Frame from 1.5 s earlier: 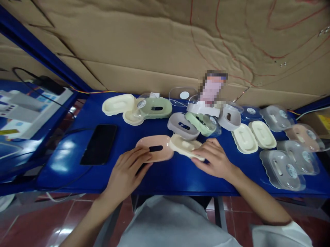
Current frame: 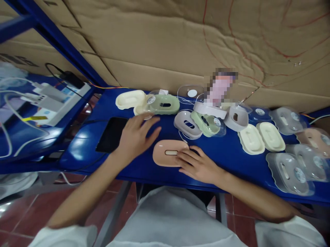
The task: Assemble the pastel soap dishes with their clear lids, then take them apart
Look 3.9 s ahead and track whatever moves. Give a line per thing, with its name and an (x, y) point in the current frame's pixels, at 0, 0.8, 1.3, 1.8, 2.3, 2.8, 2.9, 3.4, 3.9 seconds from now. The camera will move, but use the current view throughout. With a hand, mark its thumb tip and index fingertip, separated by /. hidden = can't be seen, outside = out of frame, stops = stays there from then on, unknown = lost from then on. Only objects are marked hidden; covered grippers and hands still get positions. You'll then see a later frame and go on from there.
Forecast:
pink soap dish: (171, 153) (174, 151) (178, 152) (179, 153) (179, 153) (180, 153) (180, 153) (180, 153) (182, 158)
clear lid with sticker: (153, 102) (168, 113) (176, 148) (177, 148) (177, 148) (178, 148) (177, 148) (178, 148) (181, 154)
green soap dish: (164, 104) (163, 120) stops
left hand: (159, 130)/(159, 121) (169, 123)/(168, 113) (172, 162)/(183, 149) (179, 165)/(185, 146) (178, 164)/(185, 147) (181, 169)/(185, 146) (181, 165)/(186, 146) (179, 164)/(186, 148) (177, 168)/(187, 157)
right hand: (180, 170)/(175, 162) (183, 166)/(178, 157) (185, 169)/(181, 147) (186, 166)/(183, 143) (187, 163)/(183, 143) (188, 165)/(184, 144) (188, 165)/(184, 143) (189, 165)/(184, 144) (186, 171)/(180, 150)

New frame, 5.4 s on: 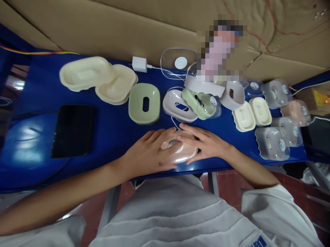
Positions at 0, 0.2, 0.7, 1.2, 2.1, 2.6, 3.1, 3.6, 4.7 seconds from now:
pink soap dish: (178, 149) (179, 150) (179, 149) (179, 150) (179, 160) (312, 107) (303, 108) (306, 110) (306, 110)
clear lid with sticker: (177, 146) (176, 147) (176, 147) (176, 148) (177, 158) outside (314, 105) stops
green soap dish: (145, 104) (145, 104) (145, 104) (145, 104) (145, 104) (145, 104) (145, 104) (145, 104) (171, 117)
lavender soap dish: (180, 106) (180, 106) (180, 106) (180, 106) (180, 106) (180, 106) (180, 106) (180, 106) (195, 103)
left hand: (173, 163)/(181, 143) (171, 162)/(182, 143) (174, 163)/(181, 143) (172, 166)/(182, 146) (174, 169)/(182, 154) (171, 159)/(180, 153) (170, 151)/(178, 147) (160, 130)/(165, 119) (160, 133)/(167, 130)
right hand: (186, 164)/(179, 137) (185, 162)/(179, 138) (185, 166)/(178, 137) (186, 166)/(179, 139) (187, 168)/(185, 146) (290, 118)/outside (300, 113)/outside (195, 129)/(193, 116) (207, 126)/(206, 114)

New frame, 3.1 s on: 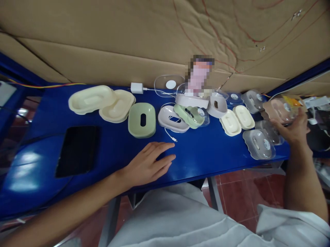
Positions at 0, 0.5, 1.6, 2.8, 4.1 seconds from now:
green soap dish: (142, 120) (142, 120) (165, 129) hidden hidden
lavender soap dish: (173, 119) (173, 119) (184, 115) (172, 138) (169, 139)
white charger with cable: (137, 88) (137, 88) (137, 88) (137, 88) (141, 99)
green soap dish: (189, 115) (187, 114) hidden (204, 123) (204, 123)
left hand: (168, 159)/(174, 155) (158, 141)/(161, 131) (157, 144)/(163, 140) (157, 151)/(160, 151) (169, 114)/(161, 102)
right hand: (277, 115)/(301, 109) (188, 137)/(185, 126) (196, 134)/(194, 124) (181, 151)/(177, 150) (179, 155)/(175, 146)

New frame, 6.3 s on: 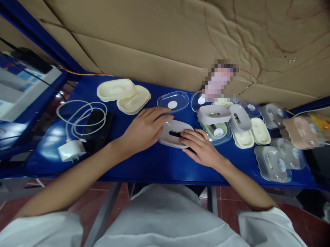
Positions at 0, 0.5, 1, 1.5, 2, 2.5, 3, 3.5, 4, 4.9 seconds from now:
green soap dish: hidden hidden (179, 150) (170, 144) (151, 144) (179, 142) (168, 147) (170, 146) (172, 143) (169, 143)
lavender soap dish: (176, 134) (176, 134) (177, 135) (189, 124) (183, 119) stops
cream drain tray: (134, 99) (134, 99) (134, 99) (134, 99) (134, 99) (141, 133) (169, 159) (170, 146) (172, 143) hidden
clear lid with sticker: (173, 103) (174, 104) (174, 104) (174, 104) (174, 104) (174, 104) (174, 104) (174, 104) (131, 114) (171, 146)
left hand: (164, 129)/(175, 125) (164, 146)/(176, 142) (165, 146)/(167, 122) (163, 155)/(166, 155) (139, 125)/(144, 113) (140, 148)/(139, 145) (160, 161)/(167, 155) (159, 124)/(168, 115) (139, 121)/(135, 117) (159, 156)/(157, 144)
right hand: (184, 150)/(179, 142) (187, 149)/(179, 141) (189, 148)/(183, 140) (195, 141)/(191, 133) (175, 166)/(166, 156) (185, 157)/(183, 149) (174, 165)/(171, 155) (176, 161)/(172, 153) (178, 159)/(174, 144) (181, 166)/(173, 146)

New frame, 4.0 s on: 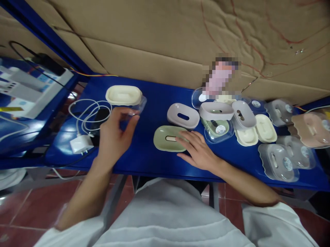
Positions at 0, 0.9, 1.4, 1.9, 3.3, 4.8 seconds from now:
green soap dish: (171, 139) (170, 139) (170, 140) (169, 140) (169, 92) (169, 92)
lavender soap dish: (183, 116) (183, 116) (183, 116) (183, 116) (191, 124) (169, 138)
cream drain tray: (124, 95) (124, 95) (124, 95) (124, 95) (166, 135) (168, 138)
clear lid with sticker: (131, 110) (171, 142) (170, 137) (169, 138) (168, 87) (168, 87)
left hand: (139, 117)/(136, 114) (159, 150)/(157, 139) (162, 152)/(162, 137) (160, 151)/(161, 138) (177, 151)/(186, 146) (158, 147)/(162, 142)
right hand: (178, 154)/(174, 140) (181, 161)/(173, 141) (181, 152)/(171, 143) (179, 155)/(169, 144) (190, 138)/(183, 127) (198, 149)/(192, 136)

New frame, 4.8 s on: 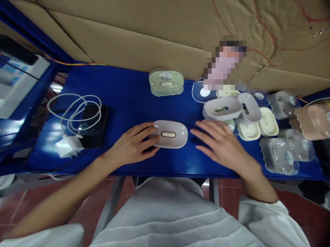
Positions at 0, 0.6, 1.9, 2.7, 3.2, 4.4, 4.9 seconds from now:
lavender soap dish: (169, 134) (182, 132) (178, 133) (179, 132) (147, 110) (136, 102) (136, 102)
cream drain tray: (168, 134) (180, 132) hidden hidden hidden hidden hidden
clear lid with sticker: (229, 128) (220, 128) (178, 129) (180, 129) (145, 105) (133, 97) (133, 97)
green soap dish: (218, 124) (218, 124) (218, 124) (218, 124) (218, 124) (171, 119) (171, 120)
lavender soap dish: (222, 109) (222, 109) (222, 109) (222, 109) (214, 114) (206, 117) (206, 117)
left hand: (157, 145)/(162, 139) (170, 143)/(173, 137) (170, 142)/(175, 122) (173, 144)/(180, 124) (138, 119)/(139, 104) (163, 131)/(168, 131) (163, 130)/(167, 131)
right hand: (201, 146)/(194, 132) (215, 135)/(209, 122) (183, 147)/(176, 127) (180, 147)/(176, 126) (212, 125)/(213, 126) (227, 114)/(231, 104) (240, 136)/(244, 135)

